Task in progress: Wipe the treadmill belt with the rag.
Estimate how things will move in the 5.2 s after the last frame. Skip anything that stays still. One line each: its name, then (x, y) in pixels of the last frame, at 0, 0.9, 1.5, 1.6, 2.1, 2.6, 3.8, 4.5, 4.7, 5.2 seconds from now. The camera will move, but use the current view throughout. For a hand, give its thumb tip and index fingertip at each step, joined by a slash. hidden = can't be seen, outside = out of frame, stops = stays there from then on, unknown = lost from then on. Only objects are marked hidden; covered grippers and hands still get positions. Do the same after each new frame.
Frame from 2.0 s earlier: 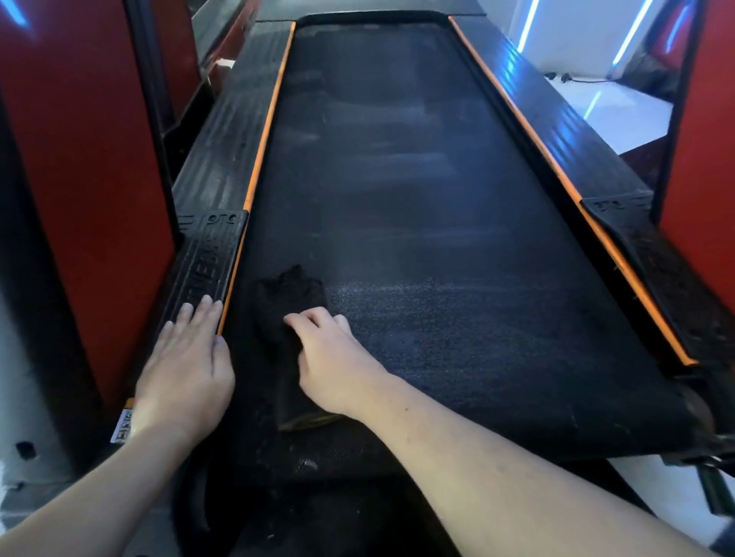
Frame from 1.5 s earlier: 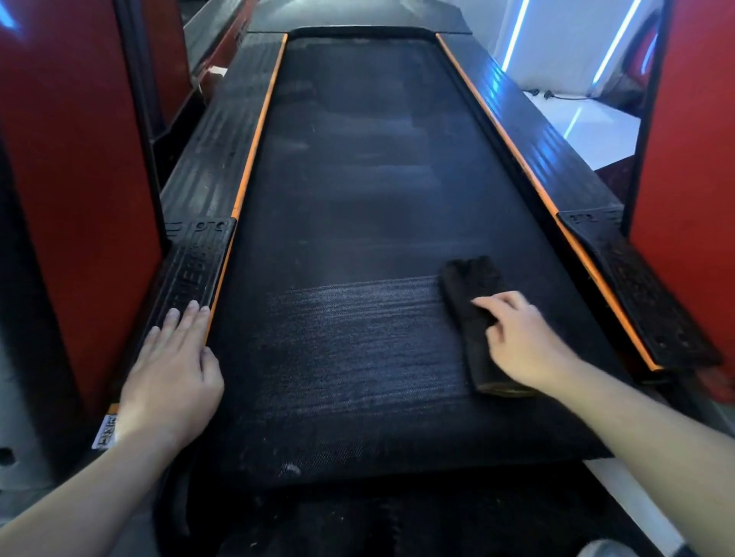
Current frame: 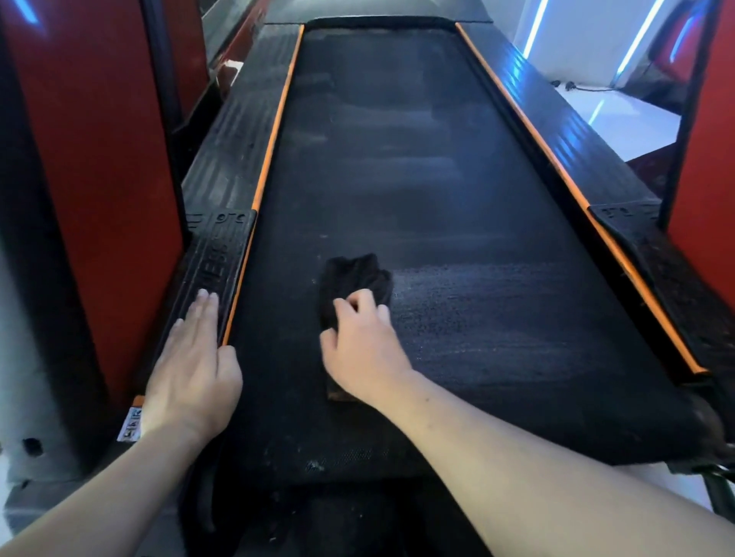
black rag: (354, 327) (337, 320) (612, 306) (619, 306) (568, 298) (574, 301) (602, 349) (544, 302) (546, 309) (560, 332)
left hand: (219, 348)/(211, 295) (221, 354)/(213, 297) (221, 358)/(212, 306) (226, 357)/(218, 309) (334, 308)/(321, 269) (338, 323)/(312, 288) (339, 384)/(305, 344) (333, 327)/(304, 292) (333, 333)/(303, 299) (335, 355)/(301, 319)
right hand: (326, 323)/(337, 302) (323, 320)/(326, 293) (603, 321)/(606, 295) (611, 317)/(612, 291) (551, 294)/(553, 276) (553, 298)/(562, 279) (577, 353)/(587, 333) (525, 296)/(533, 275) (529, 306)/(538, 286) (540, 323)/(547, 303)

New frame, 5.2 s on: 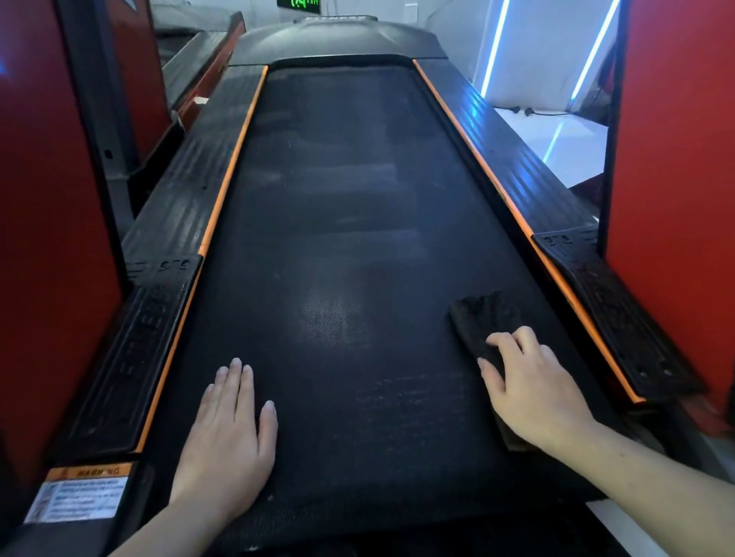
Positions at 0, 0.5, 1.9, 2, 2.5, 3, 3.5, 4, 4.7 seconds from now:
black rag: (502, 368) (559, 331) (206, 405) (210, 404) (320, 381) (477, 354) (547, 352) (437, 364) (229, 403)
left hand: (271, 408)/(242, 368) (178, 391)/(158, 350) (130, 397)/(152, 348) (131, 396)/(150, 349) (153, 389)/(154, 345) (156, 386)/(154, 346) (156, 389)/(153, 347) (156, 390)/(152, 349) (141, 385)/(148, 348)
right hand: (481, 360)/(489, 338) (547, 344)/(558, 333) (178, 433)/(174, 385) (191, 436)/(187, 376) (326, 384)/(309, 338) (485, 354)/(468, 327) (526, 335)/(530, 327) (414, 359)/(422, 341) (194, 407)/(207, 397)

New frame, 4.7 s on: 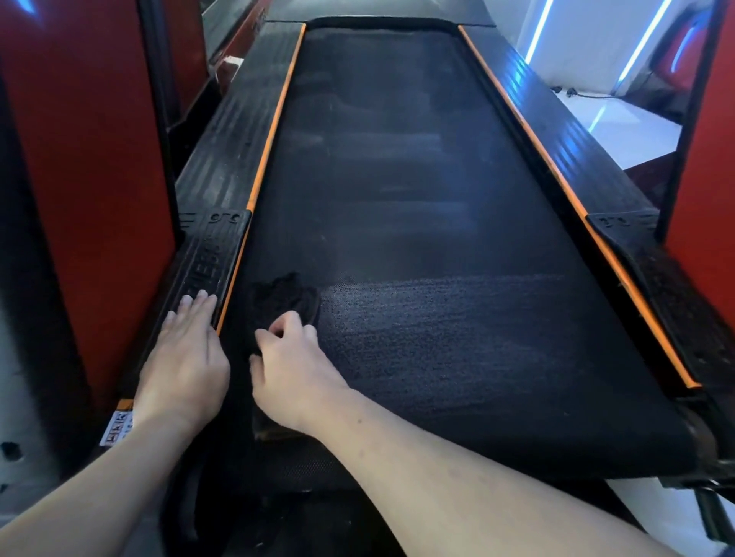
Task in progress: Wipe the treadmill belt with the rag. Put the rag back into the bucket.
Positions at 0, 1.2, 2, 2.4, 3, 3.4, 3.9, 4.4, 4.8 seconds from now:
black rag: (285, 354) (446, 334) (612, 333) (594, 334) (566, 336) (571, 340) outside hidden hidden
left hand: (201, 329)/(205, 296) (213, 327)/(209, 296) (223, 331)/(209, 303) (324, 315)/(309, 278) (511, 297)/(477, 285) (522, 306)/(486, 299) (700, 209)/(648, 205) outside unknown
right hand: (254, 354)/(263, 347) (435, 329)/(434, 301) (599, 329)/(594, 304) (587, 331)/(566, 312) (592, 343)/(601, 310) (623, 351)/(629, 348) outside unknown

